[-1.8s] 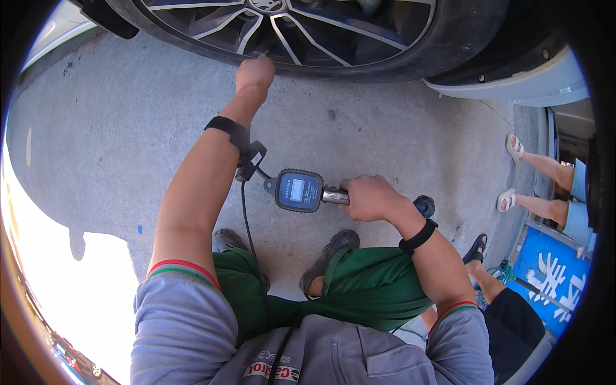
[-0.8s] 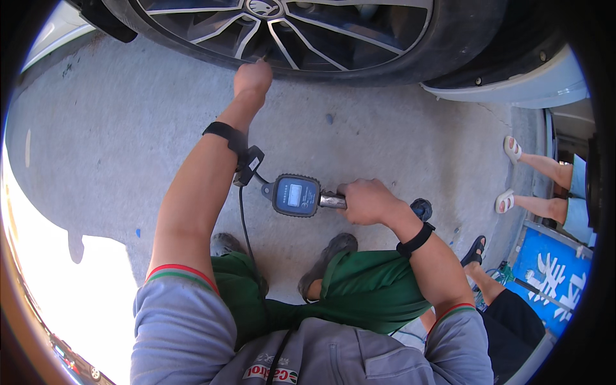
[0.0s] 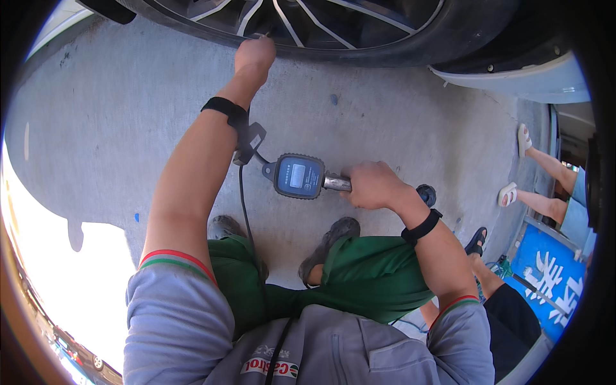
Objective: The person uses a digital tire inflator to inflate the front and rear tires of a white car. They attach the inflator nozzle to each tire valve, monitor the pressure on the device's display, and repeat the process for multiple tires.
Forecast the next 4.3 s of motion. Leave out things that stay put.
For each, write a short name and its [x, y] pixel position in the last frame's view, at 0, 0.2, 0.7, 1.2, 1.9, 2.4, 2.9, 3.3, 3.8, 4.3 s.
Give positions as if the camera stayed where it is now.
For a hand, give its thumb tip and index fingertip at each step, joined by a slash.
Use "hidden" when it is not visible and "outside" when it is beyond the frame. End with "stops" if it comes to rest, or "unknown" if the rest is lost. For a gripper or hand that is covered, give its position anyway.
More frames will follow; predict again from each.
digital tire inflator with hose: [300, 176] [301, 176] [306, 178] [305, 175] [286, 178] [287, 175] [287, 174] [290, 174] stops

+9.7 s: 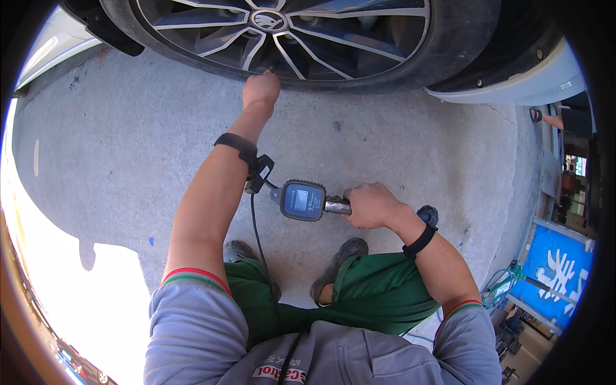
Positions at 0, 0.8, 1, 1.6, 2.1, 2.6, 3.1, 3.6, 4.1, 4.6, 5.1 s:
left hand: [267, 70]/[266, 83] [266, 70]/[267, 83] [266, 70]/[267, 83] [267, 70]/[266, 84] [267, 70]/[264, 84] [266, 70]/[264, 83] [267, 70]/[263, 83] [268, 73]/[267, 84] [268, 70]/[263, 84] [266, 82]/[267, 85] [264, 84]/[266, 84]

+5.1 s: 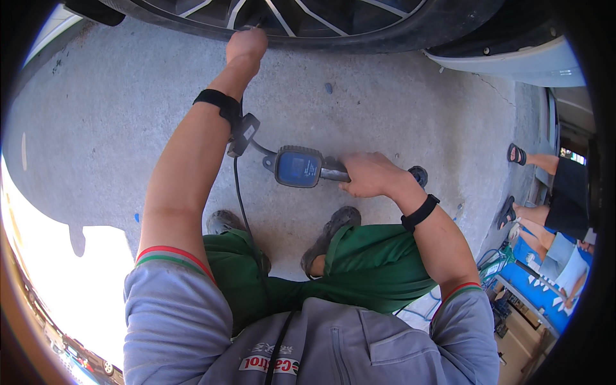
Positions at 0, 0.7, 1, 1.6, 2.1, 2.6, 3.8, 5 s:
left hand: [251, 44]/[253, 44] [254, 41]/[251, 44] [252, 39]/[244, 51] [244, 50]/[240, 52] [258, 33]/[257, 36] [258, 26]/[262, 33] [262, 28]/[258, 41] [258, 25]/[263, 35]

